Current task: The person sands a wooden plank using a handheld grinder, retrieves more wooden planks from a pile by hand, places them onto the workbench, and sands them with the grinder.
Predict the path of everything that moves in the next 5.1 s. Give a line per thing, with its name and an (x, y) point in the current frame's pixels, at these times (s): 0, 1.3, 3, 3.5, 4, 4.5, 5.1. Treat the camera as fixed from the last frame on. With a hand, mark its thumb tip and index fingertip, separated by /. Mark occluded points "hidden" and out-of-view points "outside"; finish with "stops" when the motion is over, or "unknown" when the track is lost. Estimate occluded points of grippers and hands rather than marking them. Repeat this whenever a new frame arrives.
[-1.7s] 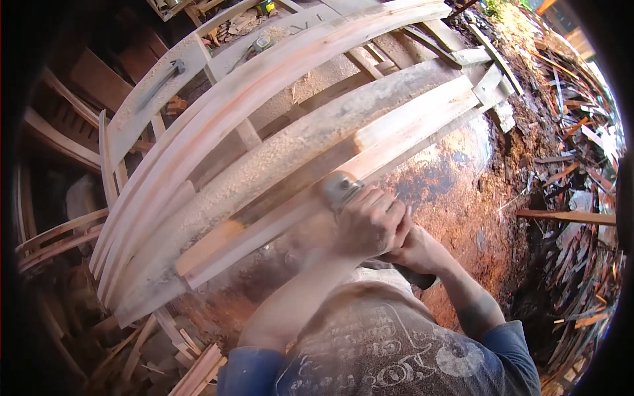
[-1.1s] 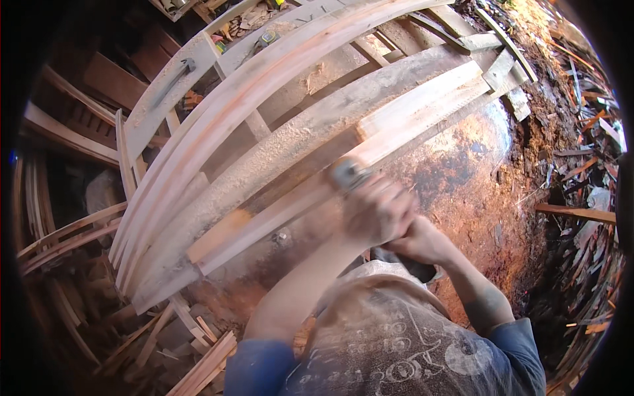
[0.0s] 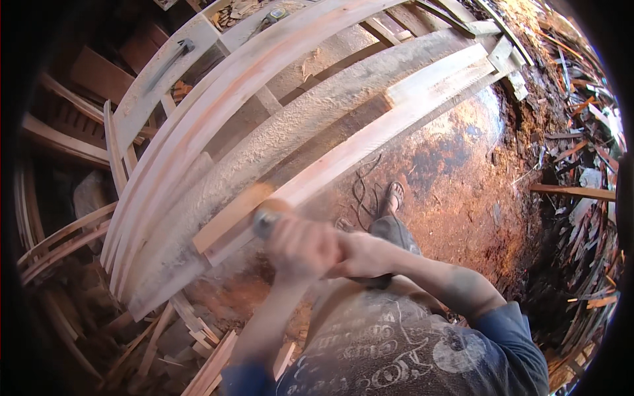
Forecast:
orange angle grinder: (309, 244) (330, 236) (486, 123) (514, 97) (445, 145) (499, 106) (512, 98)
left hand: (323, 227)/(319, 235) (350, 216)/(343, 225) (509, 111)/(503, 113) (532, 89)/(528, 91) (458, 121)/(454, 131) (519, 101)/(513, 101) (530, 95)/(527, 95)
right hand: (328, 273)/(331, 243) (348, 266)/(346, 236) (494, 149)/(482, 141) (521, 119)/(515, 115) (463, 173)/(451, 158) (512, 127)/(500, 124) (520, 123)/(513, 121)

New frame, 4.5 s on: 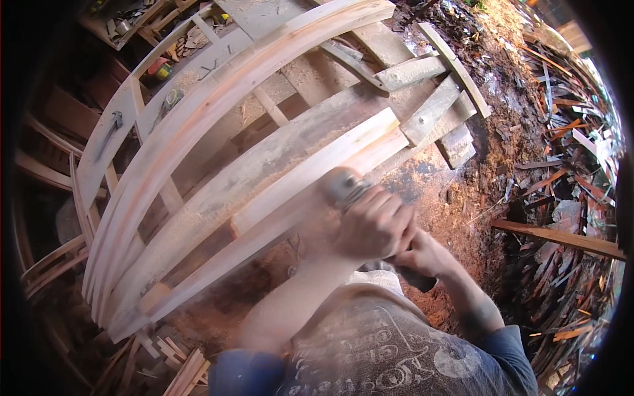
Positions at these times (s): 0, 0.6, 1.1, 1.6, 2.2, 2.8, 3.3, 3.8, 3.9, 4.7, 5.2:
orange angle grinder: (376, 224) (414, 200) (379, 223) (412, 210) (340, 250) (301, 272) (358, 250) (352, 244) (303, 269) (422, 203) (310, 268)
left hand: (410, 217)/(399, 220) (444, 197)/(438, 199) (412, 209)/(401, 214) (448, 207)/(440, 207) (371, 250)/(362, 250) (323, 263)/(315, 270) (394, 250)/(381, 251) (382, 246)/(374, 244) (326, 261)/(317, 267) (457, 201)/(450, 198) (329, 255)/(321, 263)
right hand: (388, 254)/(385, 237) (416, 236)/(413, 227) (388, 258)/(388, 232) (416, 241)/(413, 234) (358, 280)/(358, 267) (321, 298)/(325, 284) (372, 282)/(371, 274) (360, 276)/(360, 264) (318, 298)/(320, 270) (423, 230)/(422, 220) (326, 292)/(335, 268)

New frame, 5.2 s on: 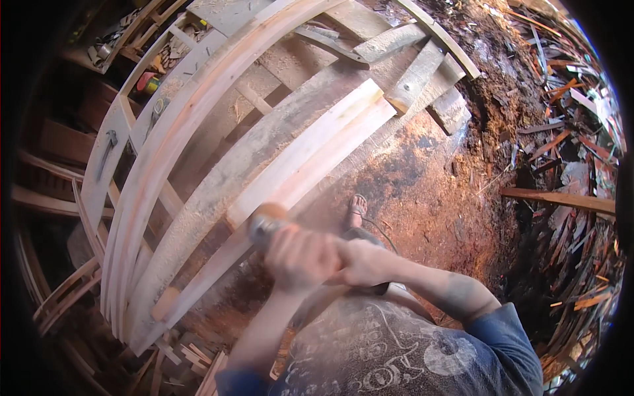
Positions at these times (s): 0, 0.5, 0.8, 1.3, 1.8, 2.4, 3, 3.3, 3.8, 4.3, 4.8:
orange angle grinder: (307, 253) (393, 183) (427, 155) (368, 204) (398, 179) (211, 321) (198, 332) (248, 301) (388, 190) (381, 202) (216, 298)
left hand: (323, 237)/(317, 246) (427, 178)/(418, 180) (460, 146)/(451, 148) (399, 190)/(388, 195) (436, 171)/(426, 169) (208, 313)/(207, 315) (185, 324)/(188, 328) (255, 289)/(252, 295) (420, 171)/(412, 176) (414, 193)/(406, 195) (292, 342)/(232, 330)
right hand: (328, 277)/(336, 251) (404, 221)/(400, 208) (431, 183)/(428, 178) (384, 236)/(384, 216) (411, 211)/(409, 202) (231, 338)/(231, 320) (209, 345)/(215, 322) (263, 322)/(267, 292) (393, 216)/(394, 205) (388, 230)/(388, 223) (231, 328)/(224, 292)

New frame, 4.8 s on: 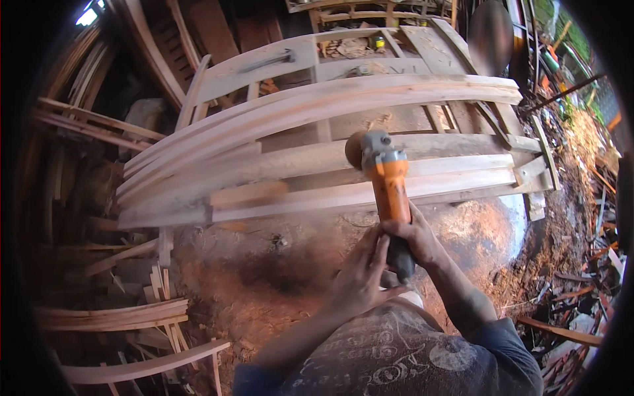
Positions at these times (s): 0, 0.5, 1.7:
orange angle grinder: (390, 196) (325, 204) (199, 264)
left hand: (403, 286)/(387, 229) (349, 285)/(319, 241) (221, 268)/(207, 272)
right hand: (385, 228)/(381, 204) (317, 233)/(319, 209) (364, 82)/(360, 75)

